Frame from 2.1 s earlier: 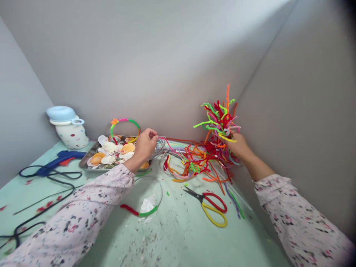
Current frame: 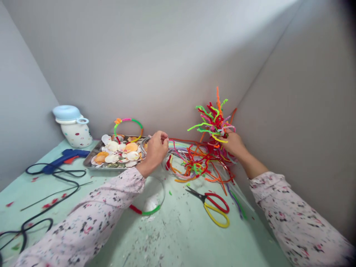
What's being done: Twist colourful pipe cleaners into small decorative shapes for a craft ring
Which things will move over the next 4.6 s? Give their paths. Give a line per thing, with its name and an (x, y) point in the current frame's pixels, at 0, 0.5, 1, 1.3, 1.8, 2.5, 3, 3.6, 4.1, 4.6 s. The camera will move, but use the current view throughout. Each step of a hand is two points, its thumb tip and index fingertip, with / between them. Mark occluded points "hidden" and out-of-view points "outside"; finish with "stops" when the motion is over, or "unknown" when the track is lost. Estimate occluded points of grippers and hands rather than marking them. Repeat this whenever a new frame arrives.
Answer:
bunch of colourful pipe cleaners: (217, 126) (221, 125) (221, 120) (222, 116) (234, 111) (224, 119) (219, 120) (225, 124) stops
red pipe cleaner: hidden hidden hidden hidden hidden hidden hidden (196, 146) (184, 143) (165, 147)
pink pipe cleaner: (174, 145) (180, 151) (162, 150) stops
left hand: (166, 139)/(167, 137) (176, 144)/(178, 139) (194, 169)/(202, 156) (192, 163)/(194, 162) (181, 163)/(178, 159) (193, 142)/(190, 142) (203, 157)/(204, 160) (185, 150)/(185, 153) (173, 146)/(173, 148) (163, 141)/(162, 143)
right hand: (214, 136)/(217, 133) (216, 132)/(218, 129) (215, 127)/(218, 124) (217, 124)/(221, 121) (228, 120)/(232, 115) (220, 126)/(220, 125) (217, 127)/(217, 125) (223, 130)/(225, 126) stops

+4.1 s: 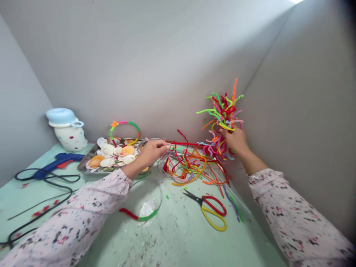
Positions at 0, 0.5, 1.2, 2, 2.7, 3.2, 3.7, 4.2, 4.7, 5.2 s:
bunch of colourful pipe cleaners: (223, 123) (224, 126) (196, 151) (197, 156) stops
red pipe cleaner: (181, 144) (161, 148) (151, 148) (149, 174) (143, 191) (135, 191) (135, 188) (133, 189) (136, 184) (135, 184)
left hand: (170, 147)/(170, 150) (160, 142)/(159, 145) (149, 141)/(154, 144) (147, 167)/(150, 171) (136, 171)/(137, 174) (119, 156)/(119, 157) (116, 159)/(115, 155) (108, 152)/(111, 150) (109, 152)/(109, 149) (107, 151)/(106, 151)
right hand: (221, 129)/(223, 127) (220, 131)/(223, 129) (200, 161)/(202, 153) (188, 172)/(181, 167) (167, 233)/(172, 242) (167, 241)/(176, 252) (171, 231)/(180, 245) (172, 229)/(183, 243) (173, 224)/(182, 238) (174, 218)/(180, 238)

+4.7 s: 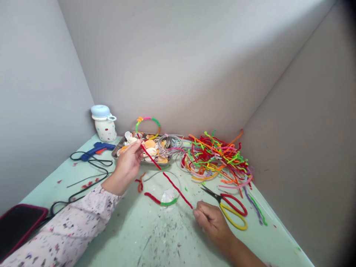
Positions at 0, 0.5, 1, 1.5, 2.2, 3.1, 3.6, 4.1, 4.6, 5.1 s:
red pipe cleaner: (163, 172) (162, 171) (163, 171) (166, 169) (170, 179) (227, 199) (222, 205) (215, 238) (208, 239) (206, 239)
left hand: (141, 142)/(141, 140) (139, 142)/(138, 141) (139, 143)/(139, 143) (140, 143)/(140, 141) (147, 143)/(150, 141) (183, 176)/(181, 177) (180, 171)/(180, 173) (187, 183)/(189, 184) (186, 183)/(183, 189) (188, 185)/(182, 189)
right hand: (196, 210)/(204, 224) (196, 205)/(201, 224) (198, 201)/(201, 217) (203, 196)/(206, 214) (215, 194)/(208, 210) (188, 201)/(187, 194) (194, 190)/(186, 186) (187, 192)/(187, 199) stops

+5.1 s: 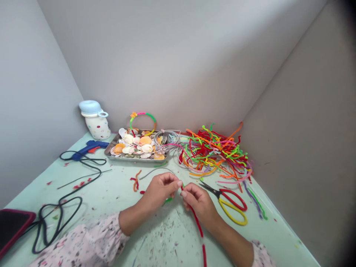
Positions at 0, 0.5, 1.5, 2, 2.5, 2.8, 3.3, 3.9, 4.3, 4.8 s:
red pipe cleaner: (203, 240) (198, 241) (199, 237) (216, 228) (215, 231) (197, 240) (194, 241) (193, 237) (192, 231) (192, 243)
wire ring partly wrapped in red and green: (168, 197) (168, 197) (168, 197) (165, 179) (172, 172) (173, 175) (177, 178) (178, 179) stops
left hand: (184, 183)/(178, 187) (180, 181)/(177, 188) (179, 180)/(176, 187) (174, 200)/(170, 195) (176, 180)/(176, 179) (176, 184)/(179, 180) (179, 189)/(180, 184) (180, 191)/(182, 188) (181, 191)/(184, 190) (180, 191)/(183, 191)
right hand: (182, 191)/(184, 198) (183, 190)/(185, 198) (182, 190)/(183, 197) (194, 180)/(193, 186) (191, 182)/(187, 182) (188, 189)/(183, 184) (185, 190)/(181, 188) (184, 189)/(182, 192) (186, 187)/(182, 186) (185, 187)/(180, 193)

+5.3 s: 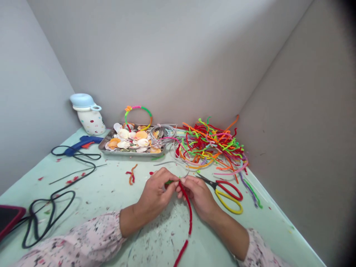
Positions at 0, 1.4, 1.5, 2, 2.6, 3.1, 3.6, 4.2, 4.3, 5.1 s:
red pipe cleaner: (188, 239) (197, 240) (197, 240) (192, 241) (190, 243) (190, 242) (190, 240) (188, 238) (186, 236) (187, 240)
left hand: (176, 181)/(180, 183) (173, 185)/(181, 184) (174, 185)/(181, 185) (174, 179)/(176, 184) (178, 182)/(175, 191) (176, 179)/(173, 190) (176, 182)/(173, 193) (176, 179)/(176, 187) (176, 179)/(176, 187) (176, 182)/(180, 184)

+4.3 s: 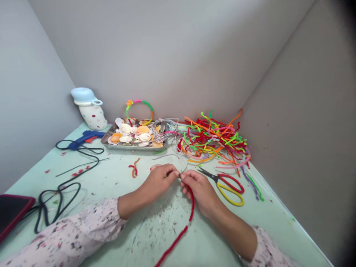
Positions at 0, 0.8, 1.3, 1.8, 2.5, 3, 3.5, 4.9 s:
red pipe cleaner: (188, 225) (189, 229) (187, 229) (191, 227) (187, 228) (180, 227) (170, 227) (161, 162)
left hand: (178, 172)/(178, 180) (177, 175)/(181, 177) (177, 175)/(181, 177) (179, 176)/(182, 177) (177, 177)/(180, 179) (175, 175)/(177, 178) (175, 174)/(177, 176) (177, 180)/(179, 184)
right hand: (182, 175)/(181, 179) (182, 174)/(182, 181) (181, 175)/(180, 180) (181, 177)/(181, 180) (181, 177)/(181, 181) (181, 175)/(179, 180) (184, 177)/(178, 173) (183, 175)/(183, 180)

